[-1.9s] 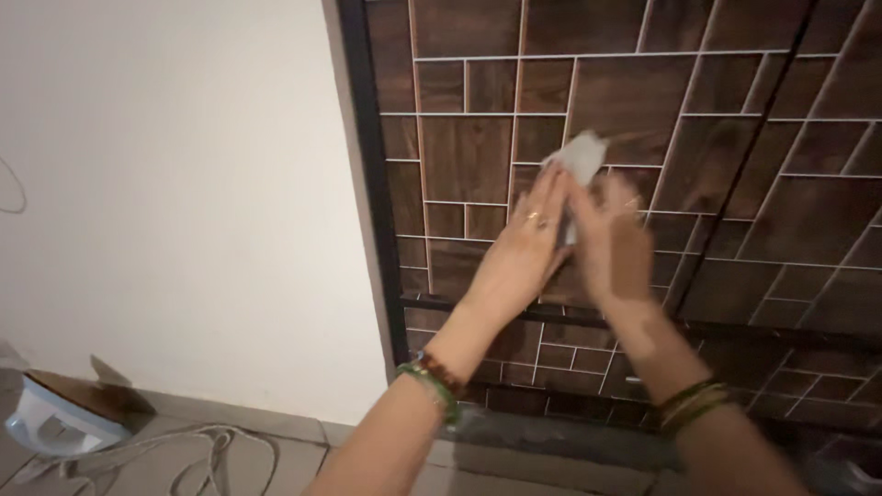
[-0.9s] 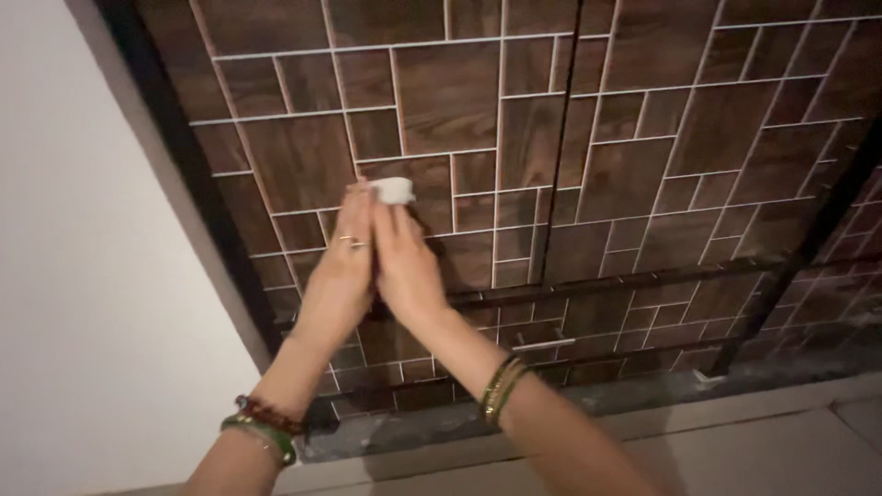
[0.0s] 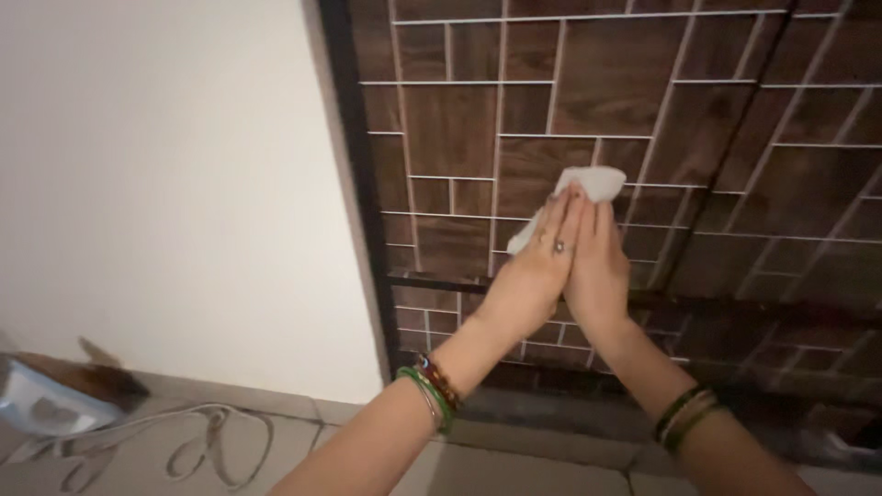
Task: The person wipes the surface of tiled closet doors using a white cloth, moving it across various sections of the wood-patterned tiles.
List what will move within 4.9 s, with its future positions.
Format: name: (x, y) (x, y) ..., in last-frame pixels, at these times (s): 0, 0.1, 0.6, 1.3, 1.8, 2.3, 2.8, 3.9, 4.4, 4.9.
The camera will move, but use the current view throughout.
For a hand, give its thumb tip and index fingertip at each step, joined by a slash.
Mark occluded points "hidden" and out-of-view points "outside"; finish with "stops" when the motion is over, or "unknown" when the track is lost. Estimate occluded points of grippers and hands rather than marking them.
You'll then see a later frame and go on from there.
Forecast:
white cloth: (579, 194) (550, 214) (436, 220) (632, 169) (538, 252) (424, 267) (433, 273) (492, 272) (540, 192) (499, 261)
left hand: (541, 281)/(573, 198) (522, 289)/(550, 213) (445, 290)/(427, 220) (632, 262)/(641, 240) (531, 334)/(542, 266) (418, 327)/(387, 269) (407, 334)/(397, 303) (459, 304)/(476, 261) (541, 251)/(556, 196) (475, 296)/(491, 256)
right hand: (569, 237)/(588, 188) (545, 257)/(555, 210) (450, 256)/(439, 211) (617, 202)/(635, 153) (533, 290)/(527, 250) (408, 307)/(375, 272) (410, 308)/(395, 268) (492, 312)/(476, 286) (558, 242)/(559, 214) (506, 300)/(496, 272)

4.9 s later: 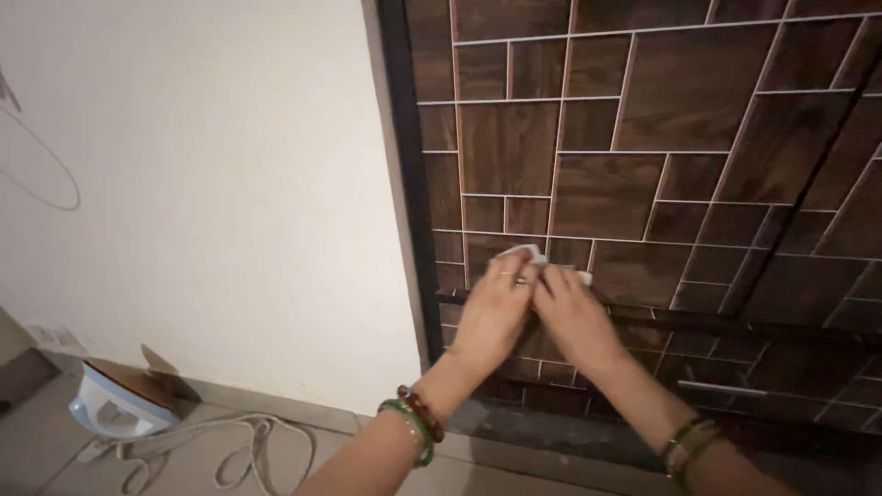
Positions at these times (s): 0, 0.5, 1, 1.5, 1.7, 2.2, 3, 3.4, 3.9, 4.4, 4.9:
white cloth: (543, 266) (550, 214) (677, 221) (574, 233) (551, 200) (684, 187) (539, 234) (634, 150) (680, 228) (549, 205) (683, 128)
left hand: (518, 302)/(537, 261) (534, 236)/(530, 197) (657, 276)/(707, 220) (545, 268)/(571, 220) (540, 225)/(529, 178) (662, 257)/(686, 228) (514, 266)/(527, 226) (615, 200)/(636, 135) (645, 267)/(674, 230) (517, 241)/(530, 206) (650, 204)/(697, 125)
right hand: (548, 307)/(538, 278) (551, 248)/(543, 223) (673, 275)/(698, 236) (572, 278)/(572, 243) (561, 233)/(553, 196) (680, 237)/(711, 209) (540, 259)/(542, 235) (644, 181)/(657, 149) (667, 264)/(688, 234) (541, 230)/(540, 203) (681, 175)/(701, 137)

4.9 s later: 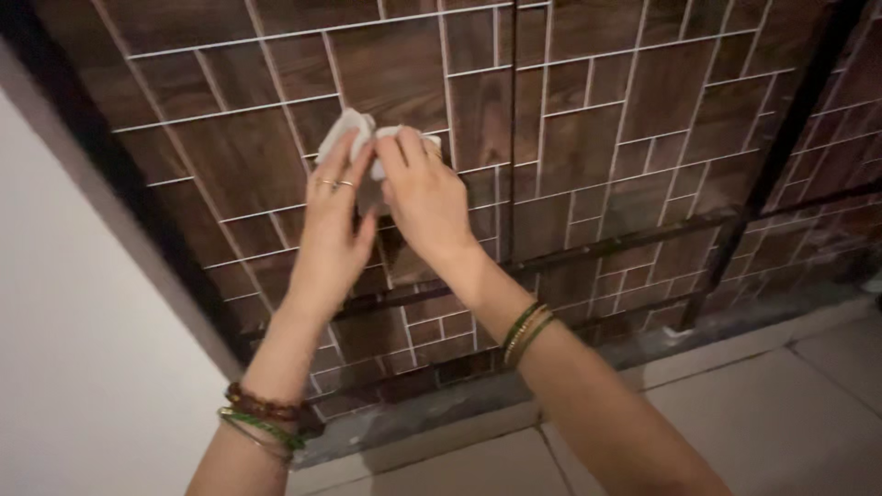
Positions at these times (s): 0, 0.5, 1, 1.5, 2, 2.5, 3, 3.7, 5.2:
white cloth: (367, 143) (398, 229) (299, 217) (399, 156) (391, 245) (474, 132) (527, 212) (562, 117) (658, 93)
left hand: (370, 212)/(369, 141) (382, 264)/(395, 222) (290, 266)/(284, 219) (397, 225)/(404, 150) (374, 283)/(386, 240) (456, 185)/(466, 126) (534, 243)/(536, 222) (592, 142)/(602, 114) (666, 134)/(673, 116)
right hand: (388, 181)/(382, 149) (412, 260)/(409, 230) (317, 246)/(304, 222) (421, 189)/(413, 158) (401, 272)/(395, 244) (484, 155)/(473, 117) (533, 244)/(542, 219) (589, 136)/(594, 130) (657, 129)/(671, 112)

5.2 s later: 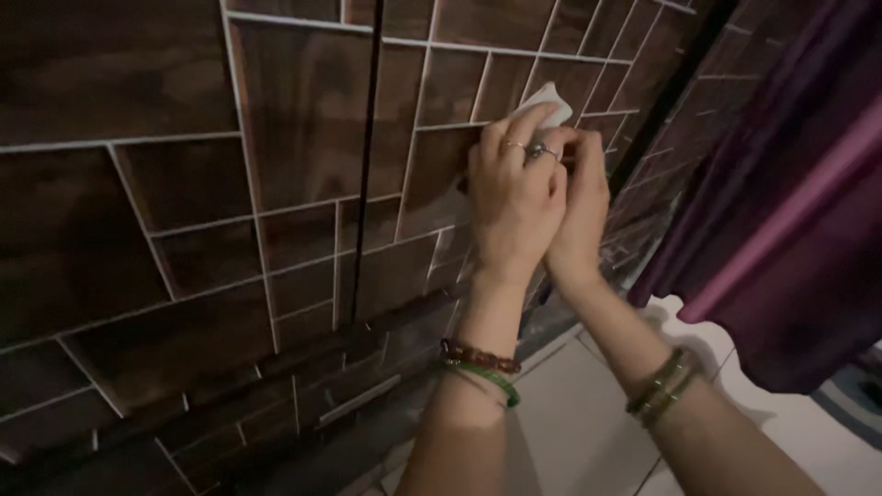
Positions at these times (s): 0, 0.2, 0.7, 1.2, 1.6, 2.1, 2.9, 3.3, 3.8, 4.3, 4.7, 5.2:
white cloth: (544, 114) (536, 106) (515, 103) (517, 114) (540, 147) (505, 144) (633, 16) (583, 166) (560, 108) outside (585, 29) (572, 129)
left hand: (554, 168)/(562, 145) (553, 155)/(565, 128) (506, 176)/(552, 125) (504, 180)/(548, 136) (536, 202)/(574, 153) (495, 222)/(541, 157) (554, 173)/(586, 43) (552, 205)/(613, 104) (510, 225)/(561, 155) (572, 83)/outside (615, 156)/(643, 51) (595, 206)/(594, 144)
right hand: (543, 159)/(557, 140) (534, 159)/(553, 143) (502, 165)/(532, 134) (515, 184)/(528, 157) (520, 213)/(533, 178) (470, 234)/(487, 167) (623, 30)/outside (573, 194)/(593, 146) (444, 292)/(445, 227) (514, 51)/(496, 18) (576, 86)/(596, 21) (535, 206)/(555, 151)

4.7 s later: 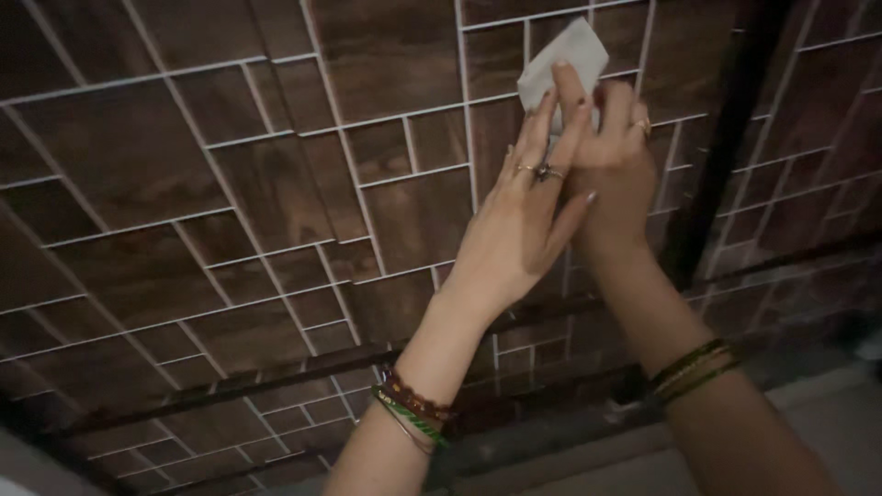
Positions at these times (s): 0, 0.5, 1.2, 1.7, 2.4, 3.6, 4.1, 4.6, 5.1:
white cloth: (564, 74) (573, 166) (475, 148) outside (500, 172) (604, 116) (461, 148) outside (641, 148)
left hand: (588, 195)/(579, 100) (585, 243)/(577, 183) (499, 202)/(495, 128) (602, 165)/(580, 64) (448, 139)/(428, 40) (432, 178)/(385, 75) (418, 179)/(382, 74) (419, 176)/(387, 80) (411, 171)/(382, 80)
right hand: (570, 125)/(567, 68) (548, 239)/(576, 184) (450, 215)/(458, 162) (599, 87)/outside (509, 213)/(503, 134) (584, 150)/(631, 85) (432, 208)/(417, 137) (622, 71)/outside (577, 195)/(650, 131)

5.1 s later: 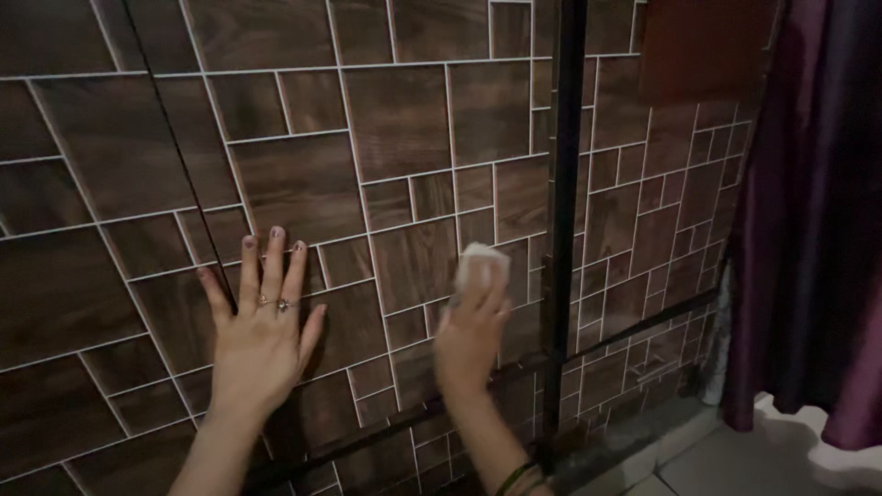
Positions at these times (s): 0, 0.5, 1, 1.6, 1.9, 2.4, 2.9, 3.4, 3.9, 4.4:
white cloth: (482, 270) (354, 260) (460, 223) (387, 279) (352, 253) (490, 290) (332, 445) (472, 393) (452, 402) outside
left hand: (322, 306)/(296, 245) (305, 293)/(281, 237) (316, 297)/(298, 240) (308, 298)/(288, 240) (296, 301)/(274, 242) (313, 304)/(278, 246) (315, 302)/(274, 247) (311, 304)/(291, 251) (301, 306)/(287, 255) (240, 354)/(251, 302)
right hand: (450, 306)/(484, 260) (348, 305)/(330, 254) (447, 257)/(443, 206) (396, 313)/(370, 261) (364, 283)/(317, 246) (479, 318)/(492, 270) outside/(292, 466) (490, 416)/(463, 402) (465, 437)/(443, 409) outside

